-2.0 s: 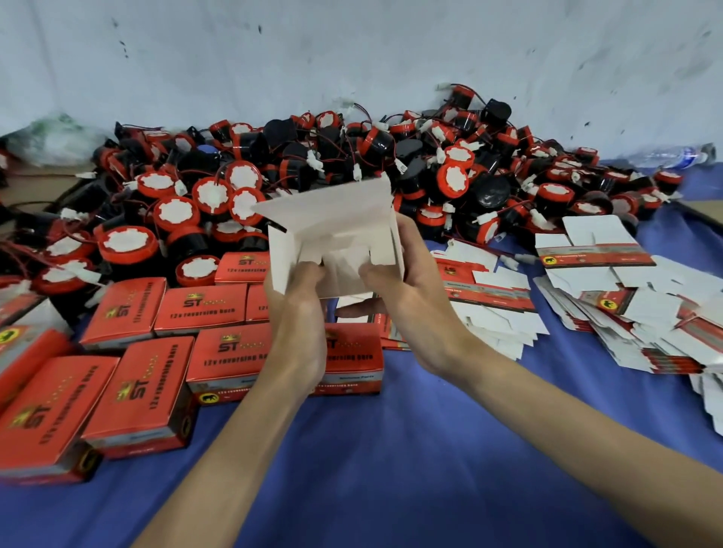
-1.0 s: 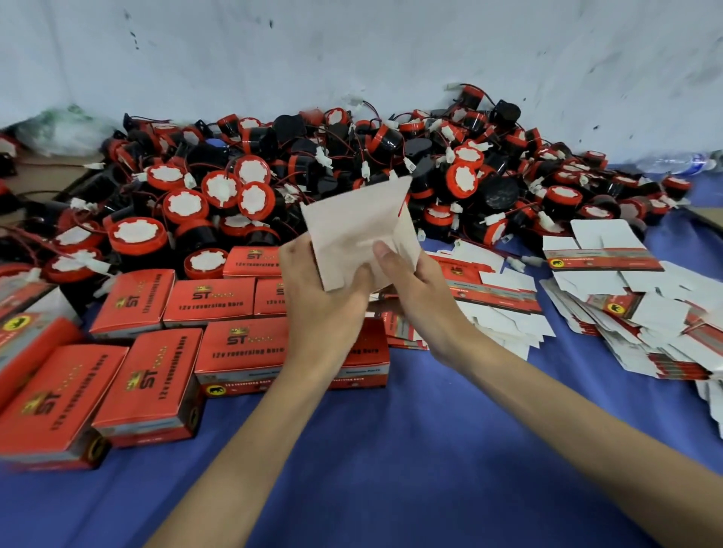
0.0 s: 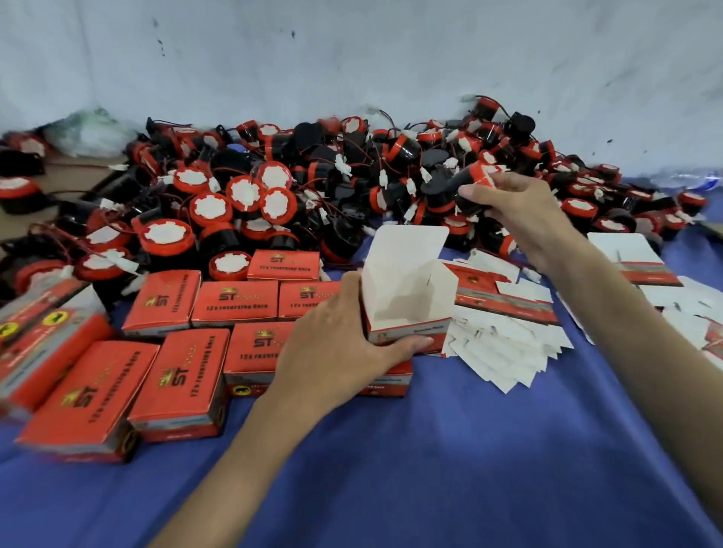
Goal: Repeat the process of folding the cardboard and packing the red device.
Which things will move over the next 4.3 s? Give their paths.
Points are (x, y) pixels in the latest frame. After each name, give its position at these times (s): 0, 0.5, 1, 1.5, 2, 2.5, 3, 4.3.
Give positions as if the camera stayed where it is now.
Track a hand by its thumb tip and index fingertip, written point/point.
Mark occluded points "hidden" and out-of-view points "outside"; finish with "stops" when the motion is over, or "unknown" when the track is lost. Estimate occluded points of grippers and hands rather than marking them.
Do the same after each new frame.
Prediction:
red cardboard horn box with white flaps: (407, 296) (405, 295) (405, 296) (404, 294) (403, 296) (404, 296) (391, 319) (403, 309)
red and black horn with wire: (472, 184) (479, 233) (535, 168) (498, 211) (504, 230) (486, 233) (402, 270) (416, 300)
right hand: (458, 186)/(464, 183) (470, 229)/(469, 216) (492, 181)/(531, 138) (455, 233)/(475, 188) (459, 266)/(476, 217) (441, 254)/(468, 203) (380, 289)/(387, 233) (412, 301)/(381, 255)

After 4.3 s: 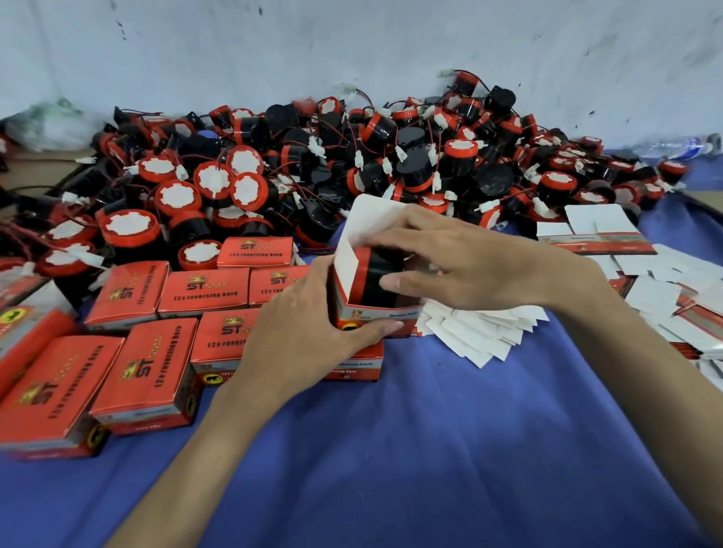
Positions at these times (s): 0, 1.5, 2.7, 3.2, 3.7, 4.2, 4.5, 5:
red cardboard horn box with white flaps: (371, 288) (374, 280) (366, 284) (356, 273) (342, 268) (349, 266) stops
red and black horn with wire: (378, 277) (376, 280) (353, 282) (345, 278) (345, 280) (355, 286) (354, 285) hidden
left hand: (402, 323)/(357, 273) (398, 318)/(353, 276) (363, 282)/(343, 278) (372, 292)/(345, 247) (355, 300)/(338, 249) (364, 313)/(348, 251) (360, 309)/(347, 248) (371, 319)/(353, 250)
right hand: (378, 279)/(348, 235) (409, 264)/(403, 266) (430, 321)/(402, 271) (405, 235)/(398, 239) (341, 297)/(316, 243) (345, 294)/(325, 231) (351, 293)/(323, 236) (349, 290)/(337, 260)

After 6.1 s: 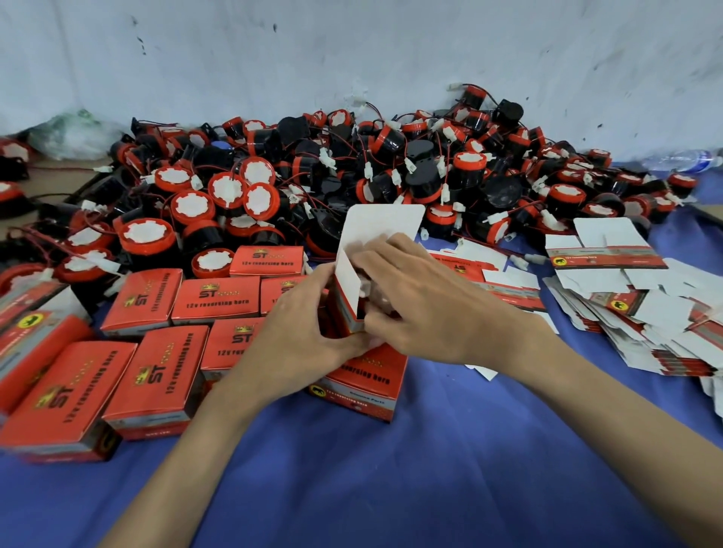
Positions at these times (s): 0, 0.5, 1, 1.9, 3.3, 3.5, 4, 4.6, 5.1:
red cardboard horn box with white flaps: (361, 277) (362, 281) (362, 284) (374, 288) (352, 290) (352, 294) (351, 297) (344, 309) (346, 313)
left hand: (388, 335)/(368, 278) (396, 337)/(371, 275) (390, 336)/(370, 278) (392, 336)/(370, 274) (349, 273)/(356, 267) (349, 271)/(348, 285) (340, 281)/(340, 292) (352, 277)/(348, 273) (346, 282)/(346, 275)
right hand: (365, 305)/(351, 274) (360, 301)/(369, 327) (357, 304)/(364, 315) (364, 284)/(352, 302) (365, 295)/(362, 260) (363, 297)/(367, 266) (361, 296)/(358, 288) (365, 286)/(360, 254) (368, 294)/(349, 276)

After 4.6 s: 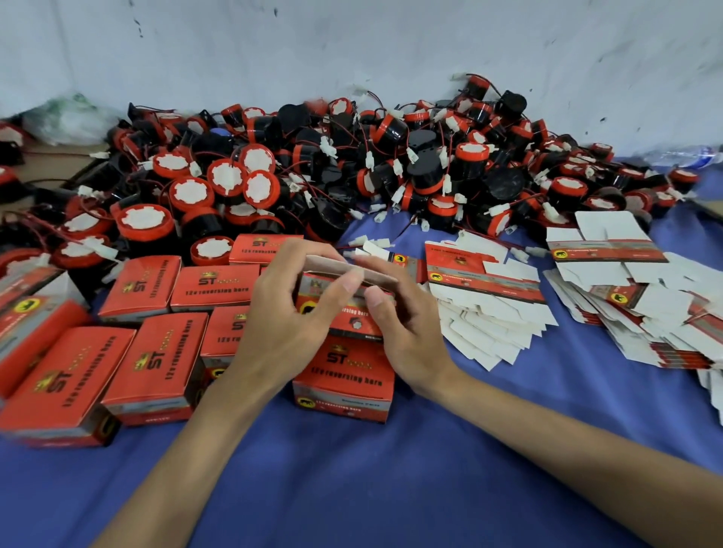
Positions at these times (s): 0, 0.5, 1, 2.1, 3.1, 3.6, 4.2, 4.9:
red cardboard horn box with white flaps: (345, 299) (347, 304) (350, 302) (349, 313) (346, 316) (353, 324) (346, 311) (343, 312)
left hand: (354, 267)/(349, 263) (347, 272)/(347, 265) (344, 264)/(341, 269) (339, 266)/(346, 271) (356, 271)/(349, 272) (349, 266)/(329, 295) (344, 279)/(346, 276) (341, 269)/(343, 263)
right hand: (367, 276)/(362, 244) (369, 285)/(350, 267) (370, 279)/(354, 275) (369, 286)/(354, 286) (372, 284)/(352, 289) (368, 287)/(353, 296) (374, 293)/(357, 285) (370, 281)/(349, 289)

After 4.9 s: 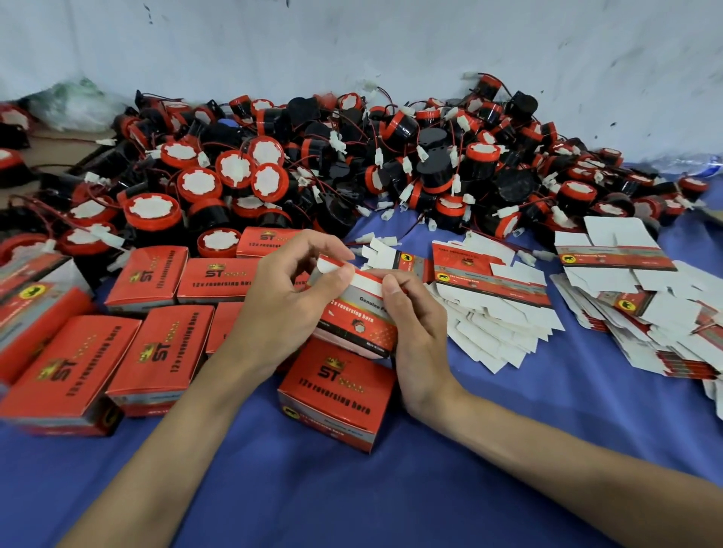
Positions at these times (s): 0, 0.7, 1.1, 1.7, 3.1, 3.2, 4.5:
red cardboard horn box with white flaps: (352, 307) (345, 307) (332, 310) (335, 310) (360, 308) (356, 312) (360, 290)
left hand: (352, 265)/(355, 258) (343, 276)/(327, 261) (314, 293)/(344, 260) (320, 272)/(357, 260) (360, 265)/(360, 270) (357, 263)/(356, 272) (366, 262)/(358, 243)
right hand: (380, 277)/(359, 285) (368, 294)/(352, 260) (344, 310)/(339, 274) (338, 319)/(333, 273) (388, 285)/(371, 264) (384, 290)/(367, 267) (361, 293)/(385, 234)

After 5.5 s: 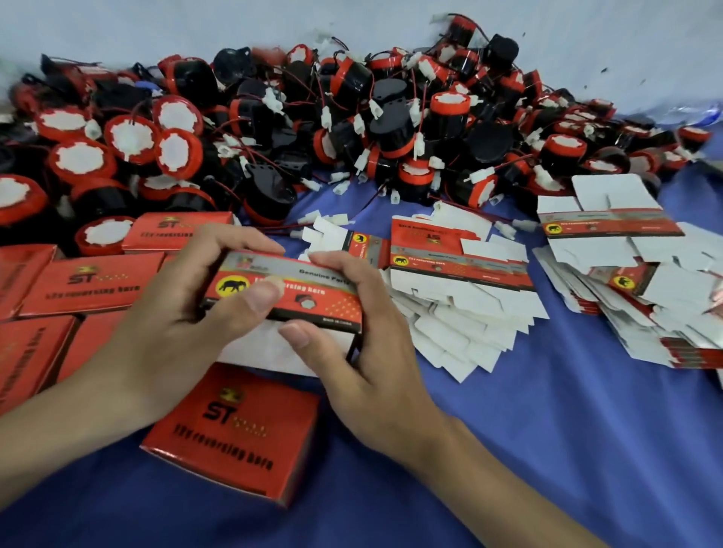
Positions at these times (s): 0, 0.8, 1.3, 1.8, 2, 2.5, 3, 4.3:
red cardboard horn box with white flaps: (285, 307) (330, 260) (208, 246) (51, 227) stops
flat red and white carton blank: (460, 259) (460, 259) (460, 259) (433, 251) (398, 250) (341, 269) (392, 245) (357, 238)
closed red ST horn box: (96, 339) (170, 410) (162, 429) stops
left hand: (276, 282)/(285, 250) (342, 236)/(337, 208) unknown
right hand: (281, 318)/(303, 251) (329, 274)/(343, 251) (386, 288)/(407, 237) (407, 274)/(416, 257) (419, 256)/(406, 250) (332, 342)/(338, 292) (449, 236)/(439, 251) (362, 326)/(432, 177)

